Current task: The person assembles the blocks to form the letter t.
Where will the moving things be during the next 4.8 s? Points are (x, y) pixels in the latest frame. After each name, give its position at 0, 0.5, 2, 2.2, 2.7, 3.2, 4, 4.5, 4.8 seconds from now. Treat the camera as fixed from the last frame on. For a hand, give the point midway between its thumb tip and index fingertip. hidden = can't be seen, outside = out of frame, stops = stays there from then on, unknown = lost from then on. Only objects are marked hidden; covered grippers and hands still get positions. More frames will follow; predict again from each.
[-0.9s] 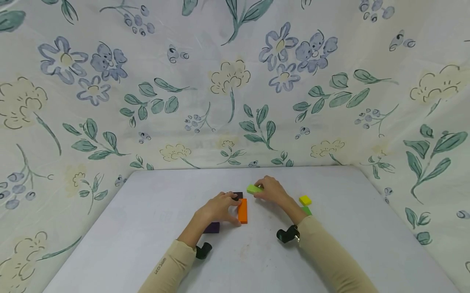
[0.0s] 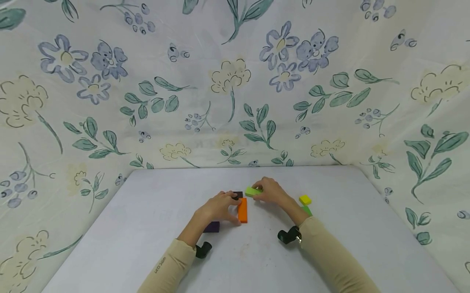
right hand: (245, 194) (244, 195) (242, 196) (242, 197) (243, 197) (243, 197) (242, 195) (236, 200) (236, 205)

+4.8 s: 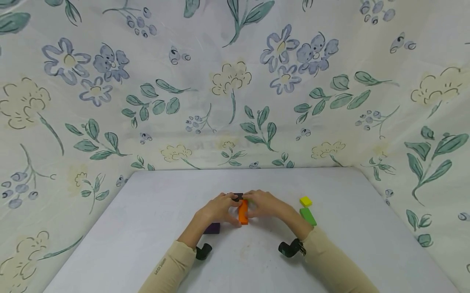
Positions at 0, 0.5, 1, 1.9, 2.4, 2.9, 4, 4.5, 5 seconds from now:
left hand: (235, 214) (234, 215) (234, 215) (229, 209) (212, 219) (202, 229) stops

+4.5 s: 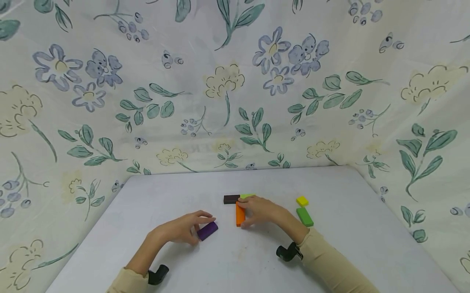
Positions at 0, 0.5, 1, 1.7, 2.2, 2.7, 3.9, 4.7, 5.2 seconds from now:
purple block: (208, 231) (209, 232) (208, 232) (208, 230) (208, 228) (211, 225) (216, 214) (219, 207) (220, 198)
left hand: (199, 231) (199, 232) (200, 232) (200, 230) (199, 229) (202, 226) (208, 214) (210, 208) (213, 200)

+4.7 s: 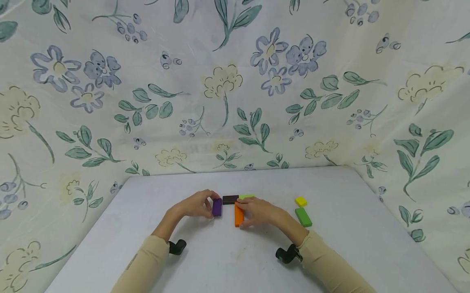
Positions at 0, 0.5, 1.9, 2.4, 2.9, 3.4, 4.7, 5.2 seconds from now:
purple block: (217, 207) (219, 199) (235, 188) (238, 187) stops
left hand: (209, 209) (211, 200) (227, 189) (230, 189) stops

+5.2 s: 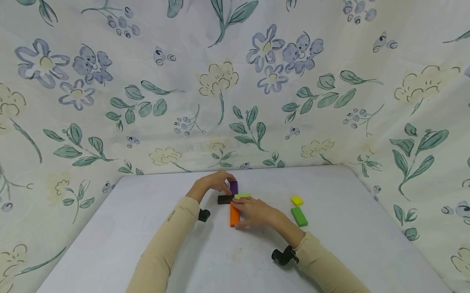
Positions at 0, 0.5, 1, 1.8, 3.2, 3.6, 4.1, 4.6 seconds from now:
left hand: (227, 188) (227, 189) (227, 189) (228, 189) (227, 199) (227, 202) stops

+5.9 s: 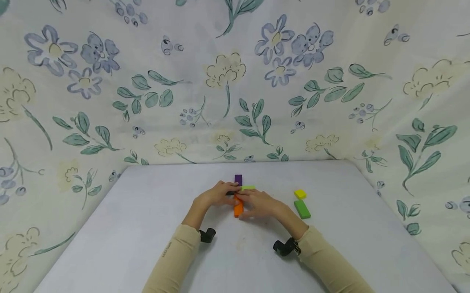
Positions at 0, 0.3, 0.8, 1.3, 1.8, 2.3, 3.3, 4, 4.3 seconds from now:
right hand: (230, 207) (229, 207) (229, 207) (235, 205) (249, 197) (264, 194) (289, 189) (295, 191) (295, 191)

